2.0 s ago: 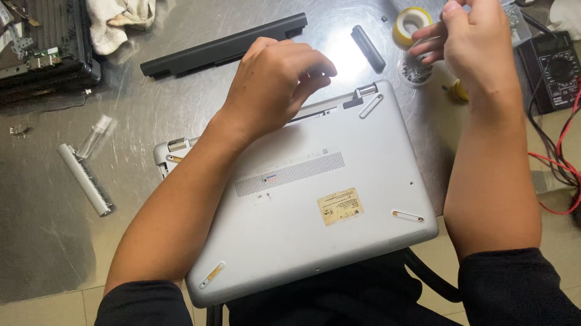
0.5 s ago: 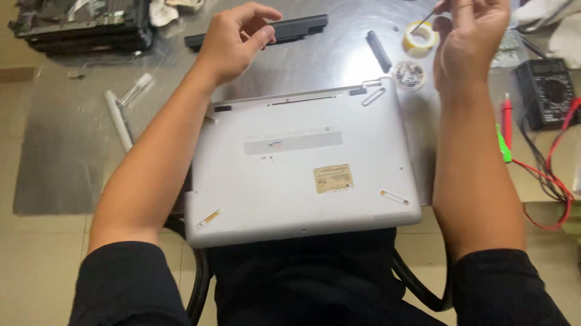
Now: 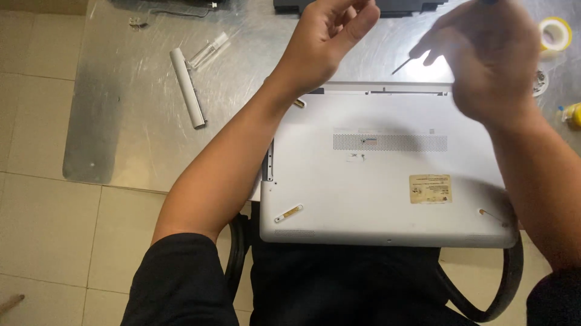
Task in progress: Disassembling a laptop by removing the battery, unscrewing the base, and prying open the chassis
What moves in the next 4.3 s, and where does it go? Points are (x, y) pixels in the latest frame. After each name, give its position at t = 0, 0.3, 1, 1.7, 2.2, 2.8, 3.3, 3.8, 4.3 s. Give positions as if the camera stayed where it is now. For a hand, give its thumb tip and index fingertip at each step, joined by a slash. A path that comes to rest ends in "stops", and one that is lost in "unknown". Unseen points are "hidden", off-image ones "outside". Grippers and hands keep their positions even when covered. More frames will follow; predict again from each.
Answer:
blue and grey screwdriver: (445, 34) (410, 39) (413, 52) (403, 46) (392, 44) (403, 48) (409, 44) (403, 33) (400, 41)
left hand: (376, 11)/(365, 34) (393, 35)/(411, 12) (389, 48)/(407, 36) (400, 60)/(392, 37) (402, 62)/(388, 30) (403, 66)/(398, 31) (396, 50)/(404, 13) (393, 46)/(401, 9) (384, 23)/(386, 11)
right hand: (445, 36)/(433, 43) (381, 64)/(395, 66) (383, 72)/(392, 70) (386, 73)/(385, 61) (377, 77)/(379, 71) (382, 69)/(379, 73) (382, 70)/(386, 68) (378, 69)/(386, 57) (381, 68)/(376, 66)

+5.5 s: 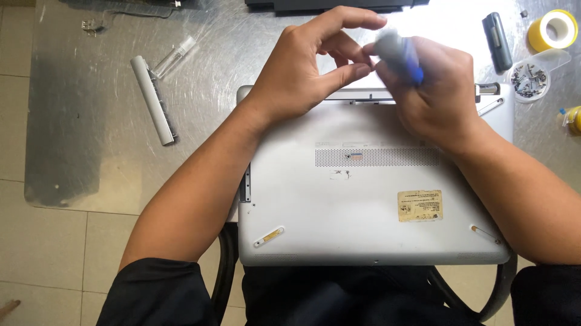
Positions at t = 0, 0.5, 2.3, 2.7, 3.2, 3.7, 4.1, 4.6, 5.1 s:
blue and grey screwdriver: (409, 69) (409, 91) (564, 46) (570, 67) outside (499, 70) (525, 62) (540, 47) (520, 55)
long black laptop battery: (336, 5) (336, 5) (379, 8) (441, 33) (486, 33) (411, 45) outside outside outside
dark grey folding scalpel knife: (497, 42) (497, 42) (497, 42) (497, 42) (497, 42) (497, 42) (497, 42) (497, 42) (510, 19)
left hand: (373, 70)/(381, 25) (376, 67)/(387, 15) outside/(286, 29) (343, 15)/(345, 25) (369, 51)/(363, 19) (307, 46)/(333, 31) (283, 11)/outside (263, 4)/outside (261, 9)/outside
right hand: (385, 60)/(375, 48) (380, 67)/(383, 67) (533, 16)/(554, 32) (549, 37)/(549, 22) outside (512, 68)/(504, 39) (504, 55)/(511, 27) (515, 42)/(525, 24) (528, 66)/(514, 40)

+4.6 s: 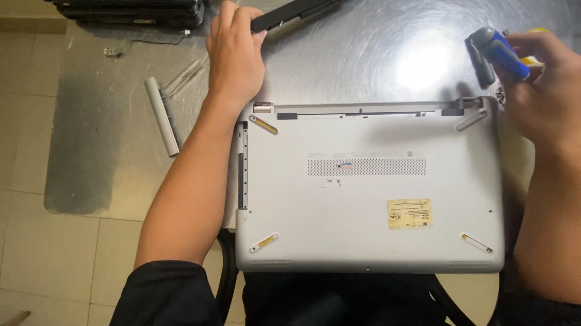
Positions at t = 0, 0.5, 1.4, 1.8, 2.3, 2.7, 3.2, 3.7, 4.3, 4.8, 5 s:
blue and grey screwdriver: (514, 65) (497, 72) (479, 80) (467, 123) (431, 167) (440, 151) (445, 150) (441, 153) (440, 149) (443, 164) (436, 161)
long black laptop battery: (300, 9) (289, 13) (298, 17) (278, 31) stops
dark grey folding scalpel knife: (479, 63) (493, 38) (471, 54) (430, 81) (396, 111) (396, 111) (405, 112) (406, 115) (396, 113) (396, 115) (391, 114)
left hand: (257, 33)/(260, 23) (256, 36)/(258, 23) (251, 58)/(270, 21) (331, 79)/(346, 51) (372, 126)/(366, 121) (376, 128)/(368, 112) (372, 136)/(376, 121) (372, 140)/(378, 119) (369, 123)/(365, 110) (372, 120)/(369, 107) (372, 115)/(368, 105)
right hand: (490, 61)/(498, 44) (506, 82)/(491, 59) (486, 89)/(473, 76) (447, 106)/(430, 106) (410, 144)/(398, 136) (410, 137)/(415, 118) (418, 131)/(423, 114) (415, 132)/(428, 115) (413, 132)/(424, 117) (412, 146)/(405, 125) (408, 142)/(399, 131)

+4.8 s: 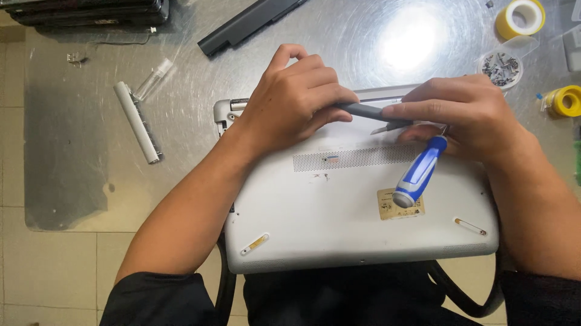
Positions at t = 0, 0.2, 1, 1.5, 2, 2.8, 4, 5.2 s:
blue and grey screwdriver: (432, 152) (425, 149) (463, 146) (541, 91) (559, 79) (454, 105) (447, 127) (441, 128)
dark grey folding scalpel knife: (372, 112) (368, 110) (396, 99) (465, 46) (470, 58) (386, 86) (291, 50) (290, 54)
left hand: (356, 112)/(351, 98) (355, 106)/(350, 96) (352, 107)/(346, 100) (314, 83)/(315, 68) (297, 69)/(303, 60) (279, 54)/(281, 45) (279, 64)/(282, 63) (287, 76)/(285, 56)
right hand: (400, 136)/(390, 113) (395, 131)/(385, 120) (435, 111)/(465, 91) (521, 32)/(530, 23) (517, 25)/(525, 21) (429, 77)/(443, 81) (425, 82)/(420, 70) (418, 84)/(412, 80)

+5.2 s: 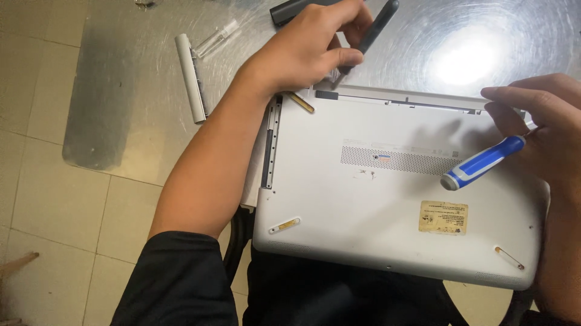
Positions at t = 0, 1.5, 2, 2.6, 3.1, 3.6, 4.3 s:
blue and grey screwdriver: (505, 149) (506, 147) (506, 146) (505, 147) (506, 147) (511, 151) (431, 151)
dark grey folding scalpel knife: (370, 38) hidden hidden hidden (333, 33) (344, 50) (370, 25)
right hand: (491, 98)/(487, 93) (495, 93)/(489, 91) (495, 93)/(488, 91) (491, 96)/(486, 91) (494, 96)/(487, 93) (491, 102)/(491, 94) (435, 167)/(432, 143)

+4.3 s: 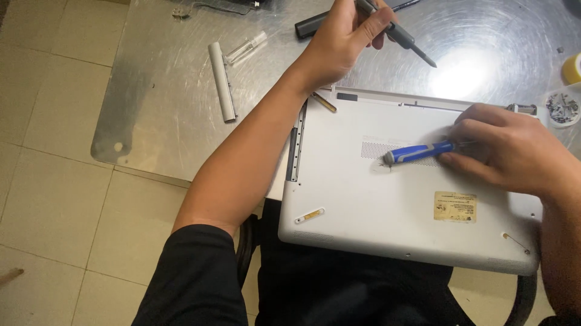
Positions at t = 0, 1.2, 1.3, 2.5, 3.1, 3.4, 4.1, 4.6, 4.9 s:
blue and grey screwdriver: (440, 148) (428, 152) stops
dark grey folding scalpel knife: (396, 33) (440, 82) (437, 87) (432, 98) (433, 98) (519, 49) (515, 105) (538, 97) (508, 114)
left hand: (389, 13)/(388, 19) (408, 43)/(413, 39) (403, 54)/(410, 51) (387, 95)/(388, 98) (388, 95)/(389, 99) (389, 94)/(392, 95) stops
right hand: (446, 160)/(441, 140) (456, 84)/(447, 77) (455, 90)/(445, 82) (441, 100)/(429, 92) (443, 99)/(431, 92) (541, 54)/(548, 53) (493, 120)/(515, 102) (507, 98)/(540, 90) (487, 120)/(522, 115)

